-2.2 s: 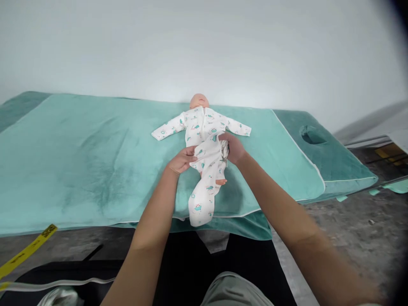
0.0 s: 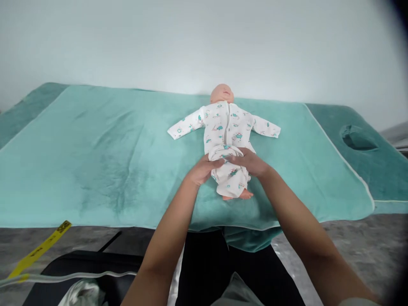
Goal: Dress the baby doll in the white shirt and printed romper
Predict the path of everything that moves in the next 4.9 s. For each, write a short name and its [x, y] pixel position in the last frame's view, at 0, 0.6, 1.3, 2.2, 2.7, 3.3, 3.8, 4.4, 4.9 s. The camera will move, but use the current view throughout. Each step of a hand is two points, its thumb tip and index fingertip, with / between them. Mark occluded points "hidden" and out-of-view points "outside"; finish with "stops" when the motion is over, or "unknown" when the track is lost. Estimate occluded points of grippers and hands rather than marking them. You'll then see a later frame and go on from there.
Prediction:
white printed baby pants: [229, 173] [230, 170] [232, 171] [226, 169] [226, 195] [228, 183] [226, 182] [224, 176] [229, 178]
baby doll: [228, 134] [234, 135] [246, 138] [236, 140] [234, 148] [240, 143] [236, 143] [233, 135] [233, 135]
left hand: [225, 162]/[229, 155] [228, 173]/[229, 162] [230, 165]/[222, 156] [220, 175]/[218, 156] [226, 207]/[224, 195] [227, 192]/[220, 183] [230, 197]/[215, 174] [217, 186]/[213, 163] [225, 146]/[228, 137]
right hand: [229, 163]/[223, 159] [234, 155]/[225, 155] [241, 172]/[227, 165] [230, 174]/[222, 163] [227, 188]/[228, 181] [234, 187]/[230, 181] [234, 185]/[231, 178] [237, 173]/[234, 164] [235, 146]/[234, 139]

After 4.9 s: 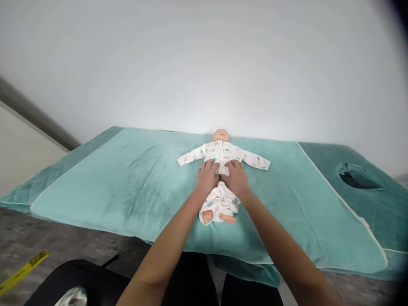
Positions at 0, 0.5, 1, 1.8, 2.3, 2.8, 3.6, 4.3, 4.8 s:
white printed baby pants: [220, 202] [220, 202] [219, 203] [212, 203] [215, 200] [217, 200] [218, 202] [217, 188] [218, 190]
left hand: [216, 173]/[219, 166] [193, 178]/[193, 176] [202, 206]/[203, 204] [195, 190]/[197, 183] [204, 184]/[208, 179] [212, 182]/[212, 185] [201, 191]/[200, 189] [207, 169]/[201, 170] [206, 165]/[205, 161]
right hand: [224, 173]/[224, 168] [256, 179]/[259, 181] [228, 190]/[229, 191] [222, 185]/[227, 192] [210, 189]/[217, 191] [215, 186]/[222, 186] [242, 194]/[242, 191] [237, 171]/[237, 168] [234, 163]/[235, 159]

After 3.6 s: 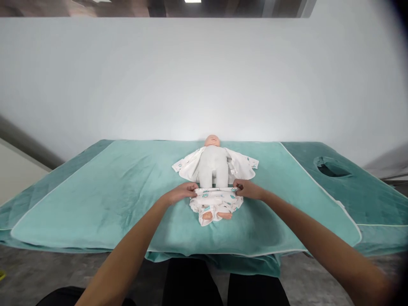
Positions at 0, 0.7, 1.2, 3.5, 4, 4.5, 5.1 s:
white printed baby pants: [215, 202] [213, 190] [214, 192] [216, 183] stops
left hand: [198, 193]/[197, 192] [202, 172]/[197, 174] [201, 169]/[200, 165] [199, 168]/[200, 164] [199, 162]/[195, 164] [203, 160]/[202, 159] [199, 152]/[200, 153]
right hand: [236, 192]/[236, 190] [230, 171]/[230, 169] [227, 165]/[227, 161] [225, 161]/[225, 163] [226, 155]/[221, 159] [224, 157]/[225, 159] [223, 151]/[225, 156]

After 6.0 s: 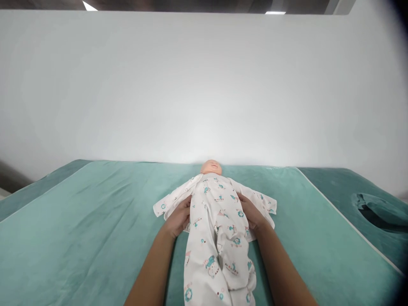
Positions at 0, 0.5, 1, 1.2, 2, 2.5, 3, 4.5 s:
white printed baby pants: [219, 234] [213, 231] [215, 231] [214, 233] [214, 233] [215, 236] [213, 246] [218, 252]
left hand: [201, 208]/[203, 197] [200, 197]/[199, 192] [197, 200]/[196, 194] [193, 197]/[195, 193] [193, 192]/[195, 191] [192, 187]/[193, 186] [188, 237]/[191, 232] outside
right hand: [231, 202]/[229, 199] [226, 200]/[226, 194] [233, 193]/[231, 190] [230, 190]/[227, 188] [228, 187]/[228, 189] [228, 184]/[230, 186] [239, 239]/[239, 239] outside

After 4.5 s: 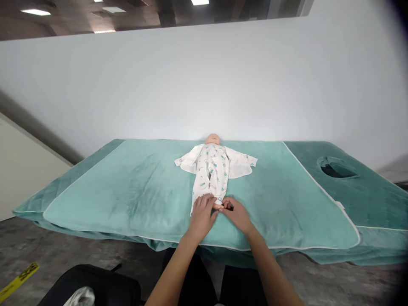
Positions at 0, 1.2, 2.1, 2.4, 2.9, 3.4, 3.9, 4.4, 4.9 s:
white printed baby pants: [212, 173] [214, 174] [209, 175] [211, 175] [211, 177] [207, 184] stops
white long-sleeved baby shirt: [215, 159] [215, 159] [215, 159] [215, 159] [215, 159] [214, 162] [214, 162] [209, 163] [207, 164]
left hand: [216, 210]/[218, 199] [237, 203]/[238, 206] [204, 174]/[207, 167] [205, 177]/[208, 171] unknown
right hand: [221, 208]/[222, 204] [238, 204]/[238, 204] [218, 177]/[214, 170] [218, 178]/[215, 172] [225, 177]/[222, 177] [242, 180]/[238, 177] unknown

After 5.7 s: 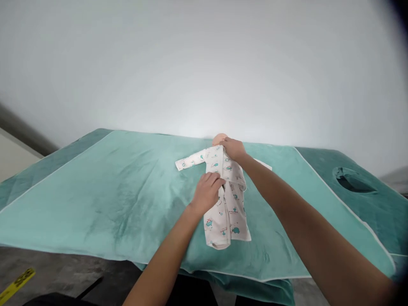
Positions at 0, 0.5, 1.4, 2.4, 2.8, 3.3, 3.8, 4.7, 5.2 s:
left hand: [216, 186]/[224, 186] [213, 150]/[214, 149] [219, 142]/[220, 143] [225, 145]/[225, 147] [225, 144]/[224, 146] [226, 143]/[225, 147] [225, 145]/[226, 144] [223, 146]/[225, 144] [220, 147]/[222, 148]
right hand: [224, 147]/[220, 146] [237, 147]/[235, 148] [223, 149]/[224, 151] [228, 147]/[226, 149] [228, 148]/[226, 149] [226, 148]/[223, 148] [225, 149]/[225, 148] [225, 149]/[224, 147] [223, 150]/[225, 152]

